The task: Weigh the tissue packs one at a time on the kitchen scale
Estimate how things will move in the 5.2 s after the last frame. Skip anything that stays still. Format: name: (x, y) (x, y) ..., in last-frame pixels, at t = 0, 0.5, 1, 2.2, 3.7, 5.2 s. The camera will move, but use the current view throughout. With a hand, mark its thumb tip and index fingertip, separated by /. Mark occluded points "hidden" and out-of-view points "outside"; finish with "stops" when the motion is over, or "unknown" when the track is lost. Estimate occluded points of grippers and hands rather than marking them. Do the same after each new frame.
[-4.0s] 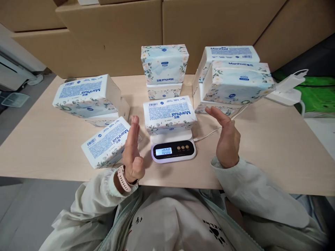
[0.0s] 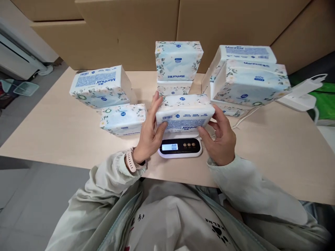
Manhua floral tissue pack: (124, 119) (124, 119) (124, 119) (114, 131) stops
Manhua floral tissue pack: (184, 114) (182, 113) (182, 113) (182, 113) (182, 113) (101, 122)
left hand: (169, 126)/(163, 99) (99, 138)/(92, 132) (127, 135)/(124, 118) (132, 162)/(110, 123) (146, 114)/(152, 98) (60, 113)/(93, 99)
right hand: (197, 130)/(212, 106) (211, 143)/(211, 116) (151, 190)/(144, 178) (263, 178)/(234, 147) (221, 131)/(214, 112) (110, 137)/(129, 111)

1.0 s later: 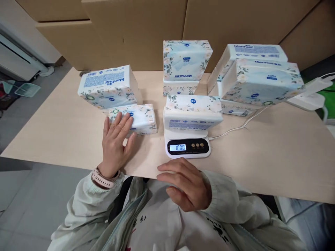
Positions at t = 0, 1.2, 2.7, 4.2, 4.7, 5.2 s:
Manhua floral tissue pack: (133, 119) (120, 131) (120, 131) (120, 131) (120, 131) (128, 109)
Manhua floral tissue pack: (192, 113) (192, 113) (192, 113) (110, 122) (110, 110) (121, 85)
left hand: (135, 135)/(133, 118) (143, 163)/(123, 122) (158, 114)/(161, 97) (70, 113)/(100, 99) (72, 108)/(86, 89) (72, 88)/(121, 89)
right hand: (165, 192)/(156, 179) (284, 179)/(251, 147) (235, 131)/(225, 111) (120, 137)/(137, 111) (125, 124)/(137, 103) (135, 94)/(145, 85)

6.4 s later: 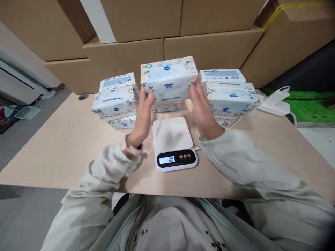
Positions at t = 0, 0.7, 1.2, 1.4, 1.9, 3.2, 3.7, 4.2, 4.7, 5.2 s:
Manhua floral tissue pack: hidden (174, 125) (174, 125) (174, 125) (174, 125) (124, 136) (119, 136) stops
Manhua floral tissue pack: (167, 107) (167, 107) (167, 107) (167, 107) (167, 107) (167, 107) (167, 107) (169, 90) (171, 127) (172, 126)

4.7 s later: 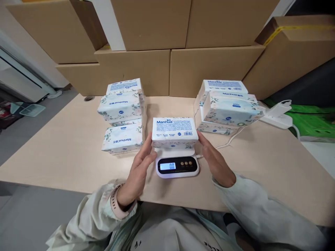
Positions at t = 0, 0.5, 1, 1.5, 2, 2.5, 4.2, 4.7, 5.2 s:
Manhua floral tissue pack: (174, 133) (175, 132) (175, 132) (175, 132) (175, 132) (175, 132) (115, 123) stops
Manhua floral tissue pack: (232, 109) (232, 109) (232, 109) (232, 109) (232, 109) (232, 109) (232, 109) (232, 109) (188, 125)
left hand: (157, 150)/(153, 130) (148, 153)/(147, 134) (151, 149)/(150, 131) (150, 150)/(150, 132) (151, 150)/(151, 131) (150, 150)/(149, 131) (89, 126)/(103, 117) (176, 104)/(194, 104) (170, 133)/(168, 111)
right hand: (201, 147)/(195, 129) (215, 143)/(203, 135) (218, 142)/(203, 136) stops

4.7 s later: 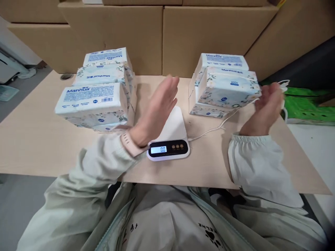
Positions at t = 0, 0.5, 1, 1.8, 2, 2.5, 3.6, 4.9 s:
Manhua floral tissue pack: (229, 88) (180, 105) (169, 113) (169, 113) (169, 113) (169, 113) (169, 80) (162, 85)
Manhua floral tissue pack: (211, 109) (211, 109) (211, 109) (211, 109) (211, 109) (211, 109) (211, 109) (210, 95)
left hand: (165, 80)/(187, 80) (157, 113)/(157, 88) (134, 136)/(137, 110) (133, 139)/(138, 113) (131, 139)/(136, 113) (128, 135)/(140, 114) (155, 86)/(156, 78) (182, 103)/(190, 93)

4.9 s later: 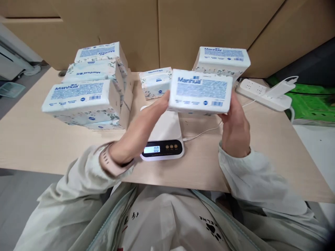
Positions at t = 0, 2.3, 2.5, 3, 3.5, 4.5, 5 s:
Manhua floral tissue pack: (201, 93) (160, 112) (160, 112) (160, 111) (162, 106) (158, 85) (156, 85)
left hand: (169, 103)/(179, 91) (115, 124)/(135, 110) (117, 125)/(136, 112) (121, 127)/(135, 115) (133, 124)/(141, 108) (150, 95)/(146, 86) (180, 56)/(194, 58)
right hand: (231, 112)/(225, 88) (203, 135)/(191, 116) unknown

